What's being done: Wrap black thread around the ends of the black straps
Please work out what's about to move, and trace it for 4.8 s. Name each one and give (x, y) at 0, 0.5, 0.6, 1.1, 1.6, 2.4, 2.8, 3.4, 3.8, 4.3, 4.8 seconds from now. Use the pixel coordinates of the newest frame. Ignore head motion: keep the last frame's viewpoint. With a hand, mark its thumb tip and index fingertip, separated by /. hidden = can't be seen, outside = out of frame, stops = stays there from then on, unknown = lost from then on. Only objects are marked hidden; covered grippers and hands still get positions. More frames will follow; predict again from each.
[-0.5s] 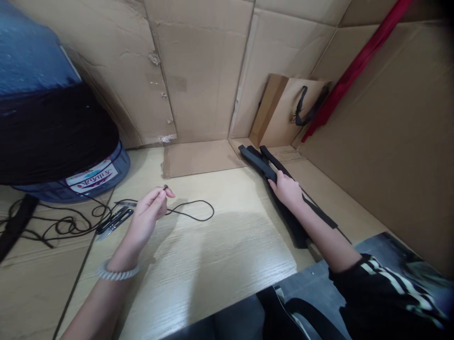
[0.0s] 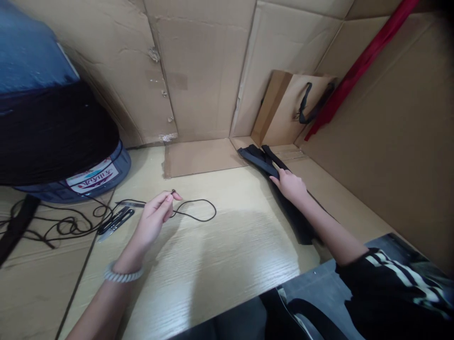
curved black strap: (282, 184) (277, 160) (268, 161) (230, 165) (235, 144) (265, 194) (266, 185) (269, 176) (231, 174) (215, 177) (196, 199)
black thread: (202, 201) (204, 202) (204, 203) (197, 215) (202, 210) (185, 219) (191, 222) (195, 226) (200, 218) (192, 226) (177, 220)
left hand: (173, 196)/(179, 200) (184, 209)/(192, 212) (195, 220)/(204, 224) (215, 267)/(234, 284) (187, 227)/(197, 233) (188, 234)/(209, 238) (201, 269)/(206, 230) (214, 278)/(226, 263) (197, 230)/(199, 249) (193, 256)/(195, 254) (202, 260)/(206, 254)
right hand: (271, 177)/(279, 176) (271, 154)/(266, 159) (265, 145)/(249, 152) (239, 134)/(209, 133) (244, 125)/(218, 144) (266, 179)/(270, 179) (312, 157)/(376, 110) (259, 208)/(236, 172) (226, 231)/(222, 231) (222, 233)/(204, 239) (207, 235)/(192, 252)

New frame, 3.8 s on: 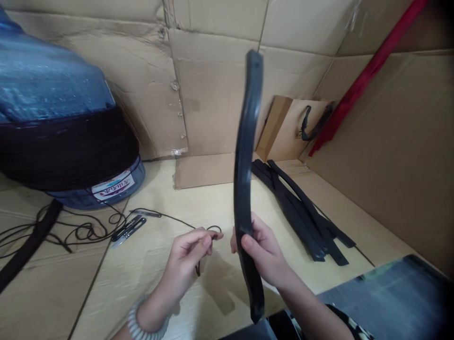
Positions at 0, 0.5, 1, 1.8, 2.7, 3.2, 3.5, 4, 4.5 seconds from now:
curved black strap: (243, 184) (227, 187) (209, 208) (234, 207) (224, 180) (227, 189) (224, 176) (211, 181) (211, 220)
black thread: (209, 229) (201, 235) (184, 229) (204, 240) (205, 242) (213, 253) (215, 252) (206, 258) (216, 235)
left hand: (211, 236)/(212, 256) (209, 259)/(210, 258) (218, 263)/(221, 258) (239, 304)/(232, 310) (226, 261)/(215, 266) (207, 253)/(204, 261) (213, 256)/(209, 264) (220, 246)/(213, 249) (210, 241)/(218, 236)
right hand: (240, 236)/(235, 237) (234, 240)/(217, 246) (220, 242)/(204, 259) (237, 221)/(216, 226) (228, 251)/(214, 235) (234, 228)/(220, 237) (233, 229)/(217, 236) (226, 233)/(218, 203) (227, 226)/(219, 205)

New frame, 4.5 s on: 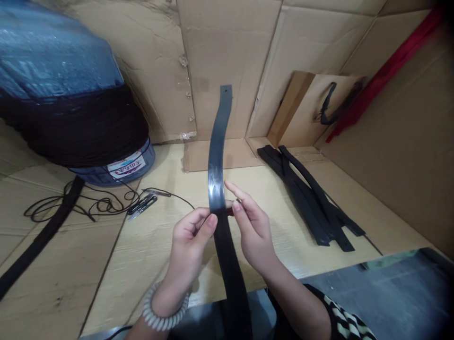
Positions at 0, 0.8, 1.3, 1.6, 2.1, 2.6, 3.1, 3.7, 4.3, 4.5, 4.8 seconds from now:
curved black strap: (217, 196) (206, 188) (201, 191) (202, 183) (214, 179) (249, 181) (244, 184) (237, 202) (220, 196) (223, 189) (225, 190)
black thread: (221, 211) (210, 217) (205, 226) (197, 225) (209, 221) (227, 295) (238, 262) (218, 249) (246, 248) (245, 246) (233, 248)
left hand: (216, 215)/(223, 213) (207, 219)/(217, 210) (205, 226)/(211, 237) (204, 222)/(206, 243) (216, 223)/(217, 247) (221, 294)/(224, 288) (234, 274)/(244, 256) (208, 262)/(232, 241) (229, 246)/(231, 269) (227, 238)/(225, 262) (218, 241)/(218, 261)
right hand: (233, 203)/(226, 183) (222, 206)/(218, 199) (213, 214)/(212, 208) unknown

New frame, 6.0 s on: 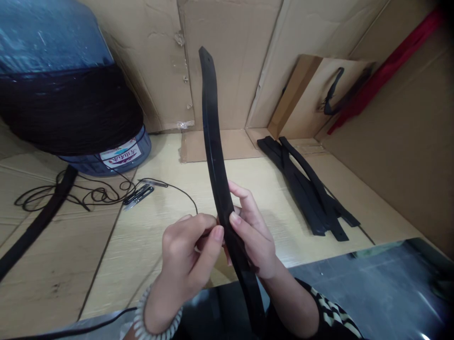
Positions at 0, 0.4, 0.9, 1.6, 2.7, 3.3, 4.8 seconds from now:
curved black strap: (221, 187) (220, 189) (219, 187) (210, 181) (212, 170) (213, 171) (206, 164)
black thread: (201, 242) (222, 229) (210, 237) (201, 236) (200, 236) (200, 233) (204, 236)
left hand: (218, 227)/(218, 240) (220, 229)/(213, 246) (222, 234)/(214, 248) (226, 239)/(204, 245) (228, 248)/(206, 247) (219, 235)/(221, 239) (225, 246)/(215, 242)
right hand: (228, 214)/(221, 185) (225, 215)/(222, 186) (227, 218)/(224, 188) (225, 227)/(223, 191) (222, 229)/(217, 221) (223, 222)/(212, 216) (222, 230)/(208, 209)

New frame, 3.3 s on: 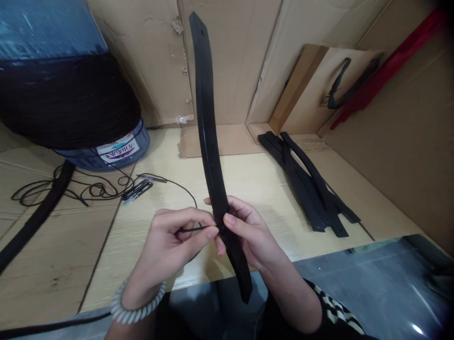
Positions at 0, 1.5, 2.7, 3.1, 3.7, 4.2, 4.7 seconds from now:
curved black strap: (212, 165) (205, 158) (211, 158) (206, 159) (212, 161) (206, 165) (189, 175)
black thread: (199, 229) (203, 231) (207, 230) (207, 231) (207, 246) (208, 238) (203, 245)
left hand: (218, 230)/(219, 235) (224, 242)/(214, 237) (224, 235)/(219, 234) (224, 233)/(216, 230) (223, 244)/(228, 244) (228, 239)/(223, 247) (232, 246)/(205, 246)
right hand: (222, 218)/(211, 212) (221, 226)/(207, 204) (222, 230)/(216, 216) (226, 225)/(212, 211) (232, 221)/(212, 200) (232, 226)/(211, 205) (236, 248)/(211, 242)

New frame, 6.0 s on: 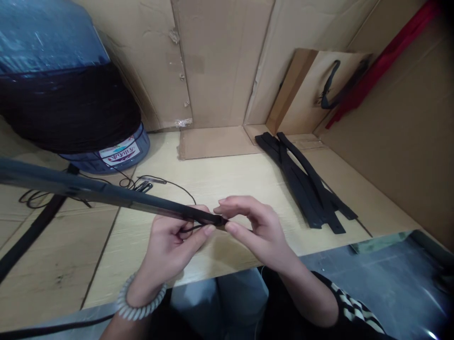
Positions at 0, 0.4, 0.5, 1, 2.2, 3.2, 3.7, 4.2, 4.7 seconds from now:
curved black strap: (142, 201) (148, 178) (155, 171) (171, 156) (294, 159) (281, 156) (256, 157) (240, 157) (244, 153)
black thread: (195, 228) (200, 221) (199, 220) (201, 218) (259, 234) (253, 233) (221, 226) (212, 222) (216, 214)
left hand: (211, 227)/(213, 220) (218, 220)/(214, 225) (217, 219)/(215, 224) (217, 220)/(220, 213) (257, 239)/(255, 242) (240, 231)/(245, 234) (235, 227)/(228, 206) (235, 224)/(235, 232) (232, 215)/(230, 212)
right hand: (224, 225)/(219, 206) (221, 218)/(223, 210) (219, 217)/(223, 210) (221, 214)/(224, 204) (255, 231)/(237, 230) (244, 231)/(241, 242) (239, 229)/(233, 224) (235, 221)/(227, 227) (232, 204)/(237, 213)

